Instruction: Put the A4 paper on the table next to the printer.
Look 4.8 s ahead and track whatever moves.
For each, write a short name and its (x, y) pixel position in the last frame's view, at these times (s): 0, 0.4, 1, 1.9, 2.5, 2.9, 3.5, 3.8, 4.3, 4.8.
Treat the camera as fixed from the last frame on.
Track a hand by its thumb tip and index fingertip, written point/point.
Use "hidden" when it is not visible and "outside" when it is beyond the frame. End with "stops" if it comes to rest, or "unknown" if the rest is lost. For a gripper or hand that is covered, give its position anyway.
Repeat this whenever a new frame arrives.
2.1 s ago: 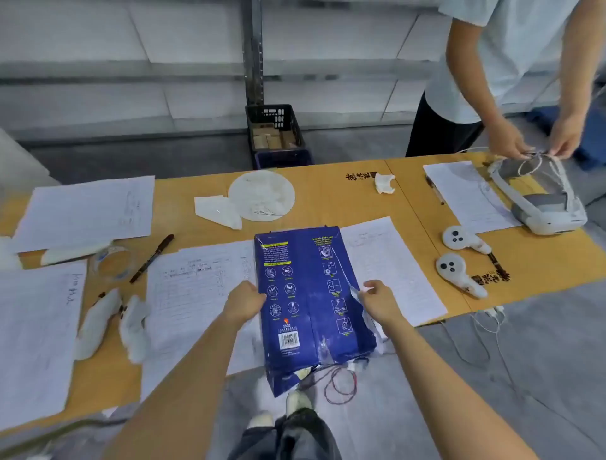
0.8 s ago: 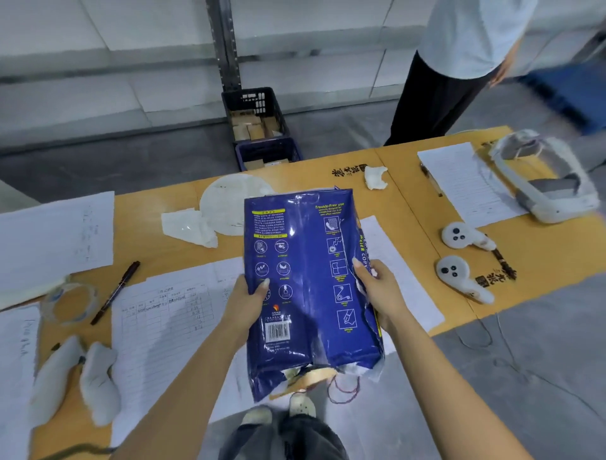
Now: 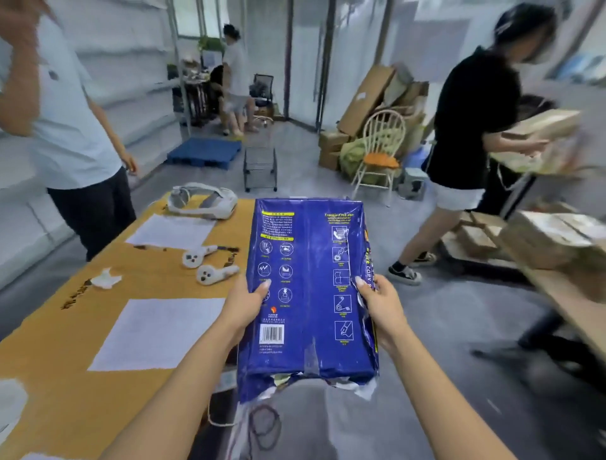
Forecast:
blue A4 paper pack: (309, 289) (574, 366) hidden hidden hidden hidden hidden hidden hidden hidden
left hand: (271, 278)/(267, 273) (479, 311)/(471, 304) outside unknown
right hand: (356, 281)/(353, 283) outside/(605, 369) unknown

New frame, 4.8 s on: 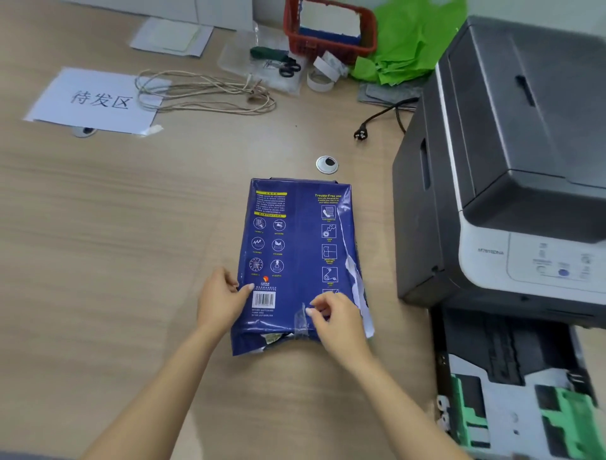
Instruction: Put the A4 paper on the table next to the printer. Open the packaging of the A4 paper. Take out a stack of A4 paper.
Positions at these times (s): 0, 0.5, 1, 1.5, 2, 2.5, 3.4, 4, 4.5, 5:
stack of white A4 sheets: hidden hidden hidden hidden hidden (303, 343) (300, 449) outside outside outside
left hand: (251, 284)/(234, 285) (254, 321)/(244, 320) (286, 331)/(288, 306) (297, 316)/(301, 305) (290, 312)/(293, 304) (253, 327)/(228, 323) outside outside outside outside
right hand: (311, 308)/(312, 307) (303, 308)/(305, 312) (297, 372)/(303, 380) (365, 331)/(363, 321) (349, 319)/(358, 315) (350, 353)/(346, 348) outside outside outside outside

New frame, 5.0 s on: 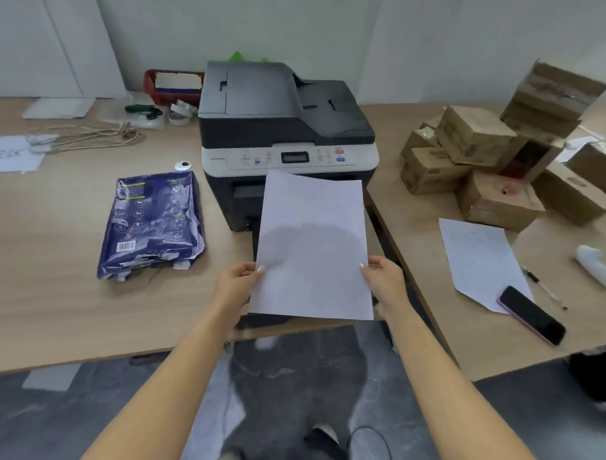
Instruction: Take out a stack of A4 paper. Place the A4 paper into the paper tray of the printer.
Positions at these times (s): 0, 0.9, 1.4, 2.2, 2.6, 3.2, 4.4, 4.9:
stack of white A4 sheets: (312, 247) (310, 270) (306, 256) (303, 252) stops
left hand: (264, 267)/(268, 270) (268, 276)/(267, 283) (268, 260)/(267, 265) (289, 279)/(270, 264) (282, 289)/(256, 279) (271, 283)/(250, 276) (264, 277)/(256, 284) (269, 275)/(256, 281)
right hand: (358, 262)/(358, 259) (347, 276)/(348, 275) (339, 255)/(345, 253) (327, 269)/(343, 256) (326, 282)/(344, 255) (329, 279)/(348, 250) (348, 268)/(351, 274) (347, 267)/(352, 275)

